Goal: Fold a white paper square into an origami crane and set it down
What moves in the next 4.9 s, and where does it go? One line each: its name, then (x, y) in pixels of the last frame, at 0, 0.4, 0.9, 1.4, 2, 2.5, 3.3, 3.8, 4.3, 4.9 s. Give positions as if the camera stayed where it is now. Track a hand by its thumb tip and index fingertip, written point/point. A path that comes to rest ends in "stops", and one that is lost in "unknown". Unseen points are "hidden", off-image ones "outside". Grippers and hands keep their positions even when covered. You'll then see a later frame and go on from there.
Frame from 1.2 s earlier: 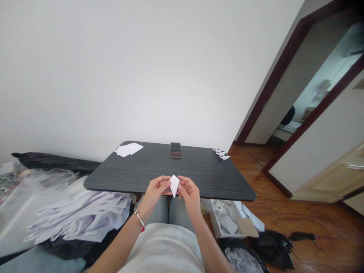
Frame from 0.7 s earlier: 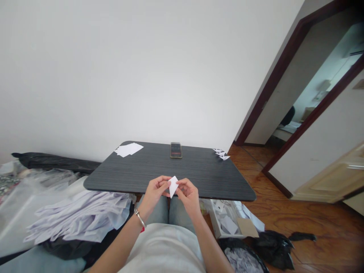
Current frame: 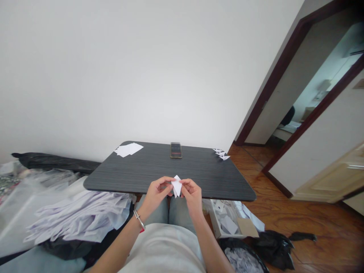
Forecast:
folded white origami paper: (176, 186) (175, 188) (176, 189) (176, 187) (176, 190) (177, 190) stops
left hand: (173, 186)/(176, 182) (174, 187)/(175, 186) (176, 187)/(176, 186) (175, 183)/(174, 189) (177, 185)/(173, 192) (181, 191)/(175, 196) stops
right hand: (180, 185)/(180, 184) (178, 186)/(177, 185) (179, 186)/(180, 188) (179, 185)/(183, 182) (178, 184)/(176, 185) (179, 183)/(181, 192) (182, 182)/(183, 190) (183, 181)/(181, 187) (185, 180)/(183, 186) (185, 182)/(184, 185)

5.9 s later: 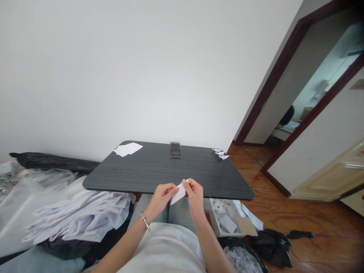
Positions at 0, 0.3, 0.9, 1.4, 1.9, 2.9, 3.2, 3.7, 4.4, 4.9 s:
folded white origami paper: (179, 193) (179, 193) (179, 187) (179, 185) (180, 186) (177, 174) stops
left hand: (179, 189)/(180, 196) (179, 188)/(180, 197) (179, 186)/(181, 195) (181, 192)/(181, 197) (180, 195)/(181, 197) (171, 177)/(175, 173) (170, 175)/(174, 173) (172, 176)/(174, 173) (173, 177)/(171, 174) (175, 179)/(172, 175)
right hand: (184, 180)/(184, 188) (185, 180)/(183, 187) (181, 181)/(180, 188) (182, 181)/(182, 191) (186, 179)/(185, 186) (183, 171)/(181, 176) (182, 172)/(180, 175) (181, 172)/(179, 173) (177, 175)/(176, 172) (180, 173)/(182, 166)

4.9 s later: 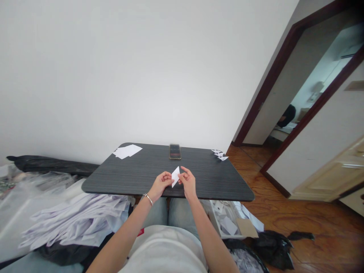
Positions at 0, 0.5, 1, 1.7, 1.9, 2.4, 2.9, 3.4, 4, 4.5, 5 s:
right hand: (179, 175)/(181, 167) (177, 177)/(180, 173) (177, 177)/(175, 173) (177, 178)/(175, 175) (177, 178)/(176, 176) (177, 177)/(177, 177) (175, 177)/(178, 178) (177, 176)/(176, 175) (176, 180)/(174, 173) (177, 181)/(174, 174) (179, 176)/(177, 173)

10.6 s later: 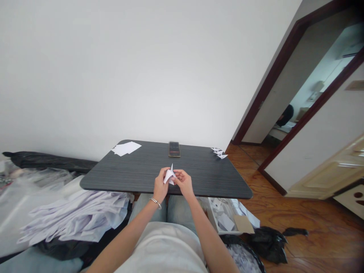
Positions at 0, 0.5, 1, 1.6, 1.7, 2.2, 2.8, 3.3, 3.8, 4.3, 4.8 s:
right hand: (172, 179)/(173, 172) (176, 176)/(175, 171) (178, 174)/(177, 170) (178, 175)/(176, 172) (178, 175)/(176, 172) (177, 176)/(175, 173) (175, 177)/(173, 174) (177, 176)/(174, 174) (178, 176)/(175, 174) (179, 175)/(176, 174) (180, 174)/(178, 173)

